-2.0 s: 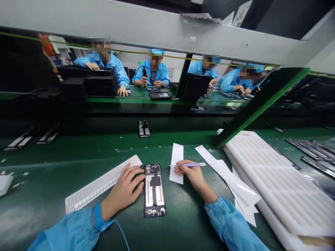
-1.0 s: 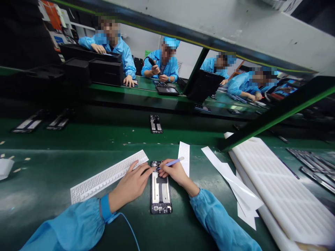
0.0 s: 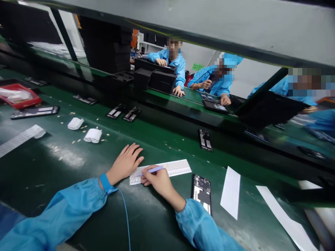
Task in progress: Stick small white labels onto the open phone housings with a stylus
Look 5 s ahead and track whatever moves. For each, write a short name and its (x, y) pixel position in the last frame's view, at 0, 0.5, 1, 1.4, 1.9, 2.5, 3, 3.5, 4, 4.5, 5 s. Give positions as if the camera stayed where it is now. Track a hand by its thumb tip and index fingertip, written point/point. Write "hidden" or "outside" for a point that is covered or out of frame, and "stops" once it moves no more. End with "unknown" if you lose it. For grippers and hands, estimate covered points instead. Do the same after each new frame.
purple stylus: (155, 169) (153, 172) (152, 173) (152, 173) (156, 174) (243, 237) (239, 244) (240, 245) (239, 242) (238, 245) (236, 243)
left hand: (142, 157)/(143, 149) (142, 159)/(143, 151) (142, 158)/(143, 151) (142, 159)/(143, 151) (142, 159)/(143, 151) (176, 211)/(183, 204) (189, 237)/(201, 228) (190, 237)/(205, 227) (192, 239)/(206, 229) (192, 240)/(203, 226) (192, 239)/(204, 227)
right hand: (141, 170)/(143, 173) (138, 174)/(140, 176) (138, 174)/(139, 177) (138, 174)/(139, 177) (141, 174)/(142, 175) (223, 224)/(218, 222) (217, 231)/(213, 230) (218, 231)/(213, 231) (218, 230)/(214, 221) (216, 232)/(212, 228) (216, 232)/(211, 231)

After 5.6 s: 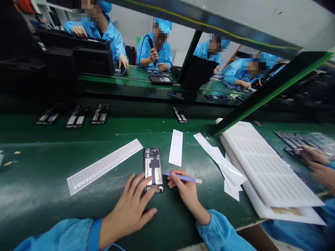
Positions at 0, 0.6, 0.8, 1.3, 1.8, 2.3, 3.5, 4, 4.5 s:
purple stylus: (184, 178) (192, 178) (191, 176) (200, 169) (197, 145) (194, 146) (194, 146) (189, 161) (177, 156)
open black phone housing: (153, 169) (151, 138) (149, 117) (162, 116) stops
open black phone housing: (100, 114) (100, 114) (100, 114) (108, 111) (134, 129) (161, 173) stops
left hand: (154, 206)/(159, 189) (159, 152)/(160, 151) (153, 125)/(151, 120) (116, 117)/(111, 113) (143, 144)/(140, 135) (178, 166)/(178, 153) (180, 163)/(180, 152) (159, 165)/(163, 158) (159, 170)/(158, 151)
right hand: (171, 174)/(170, 175) (181, 171)/(178, 168) (182, 169)/(178, 166) (191, 161)/(187, 161) (188, 141)/(185, 145) (185, 142)/(183, 145) (185, 144)/(183, 145) (177, 159)/(176, 160) (165, 154)/(165, 155)

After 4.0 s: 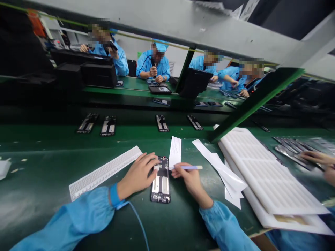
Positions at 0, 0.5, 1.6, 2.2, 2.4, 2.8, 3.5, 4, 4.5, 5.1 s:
purple stylus: (187, 167) (176, 163) (107, 175) (95, 183) (93, 183) (94, 182) (185, 200) (185, 200) (185, 201) (183, 203)
left hand: (158, 172)/(163, 164) (159, 177)/(158, 159) (69, 189)/(80, 180) unknown
right hand: (176, 166)/(175, 167) (164, 161)/(164, 163) (89, 183)/(95, 183) (78, 191)/(78, 195) (78, 192)/(77, 196) (75, 191)/(78, 193) (170, 196)/(168, 197) (171, 199)/(169, 198) (170, 198)/(169, 198) (168, 200)/(166, 200)

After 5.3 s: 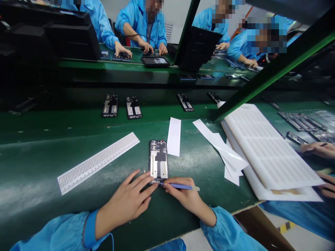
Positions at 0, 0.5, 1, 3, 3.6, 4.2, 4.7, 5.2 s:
purple stylus: (181, 186) (182, 184) (182, 184) (192, 140) (190, 135) stops
open black phone housing: (133, 107) (133, 107) (133, 107) (141, 99) (156, 173) stops
left hand: (149, 195)/(160, 186) (149, 196)/(159, 185) (149, 196)/(159, 186) (155, 103)/(152, 100) (171, 152)/(175, 140) (175, 150)/(176, 141) stops
right hand: (165, 185)/(163, 186) (167, 182)/(165, 184) (166, 183)/(165, 185) (192, 137)/(182, 132) (181, 133)/(180, 135) stops

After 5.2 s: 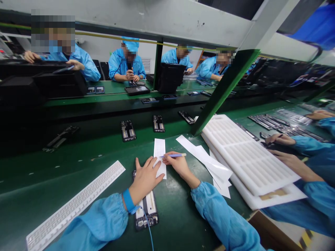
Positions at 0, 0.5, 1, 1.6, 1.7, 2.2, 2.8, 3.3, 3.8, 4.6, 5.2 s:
purple stylus: (174, 155) (175, 156) (174, 156) (172, 156) (172, 155) (175, 156) (157, 172) (156, 174) (158, 171) (127, 160) (127, 157)
left hand: (162, 173)/(162, 163) (163, 173)/(162, 163) (162, 173)/(161, 163) (162, 173)/(161, 163) (161, 173)/(161, 163) (160, 173)/(159, 163) (139, 196)/(136, 178) (138, 196)/(138, 181) (93, 220)/(93, 205) outside/(49, 238) (115, 187)/(116, 173)
right hand: (164, 155)/(164, 156) (165, 154)/(165, 155) (163, 155)/(163, 156) (162, 155)/(162, 157) (162, 156)/(162, 156) (164, 155)/(164, 155) (144, 178)/(144, 176) (144, 180)/(143, 179) (144, 173)/(145, 171) (113, 165)/(119, 165) (117, 164)/(119, 164)

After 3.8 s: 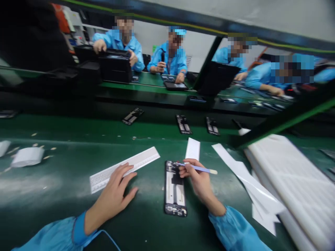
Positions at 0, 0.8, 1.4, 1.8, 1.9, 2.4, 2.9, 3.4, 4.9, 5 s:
purple stylus: (199, 168) (170, 147) (166, 144) (166, 145) (167, 145) (172, 146) (208, 218) (206, 219) (224, 163) (223, 163)
open black phone housing: (175, 189) (175, 189) (175, 189) (175, 189) (175, 189) (175, 189) (175, 189) (175, 189) (173, 138) (181, 125)
left hand: (134, 184)/(137, 173) (95, 190)/(103, 182) (150, 166)/(153, 154) (151, 167)/(153, 154) (151, 166)/(153, 154) (150, 165)/(153, 154) (167, 220)/(176, 211) (166, 221)/(179, 212) (183, 154)/(184, 152) (192, 138)/(191, 137)
right hand: (184, 164)/(183, 163) (157, 147)/(159, 148) (156, 147)/(157, 148) (156, 149)/(156, 148) (156, 149)/(156, 149) (162, 147)/(163, 147) (190, 211)/(188, 211) (188, 213)/(185, 211) (221, 155)/(215, 154) (221, 155)/(216, 156)

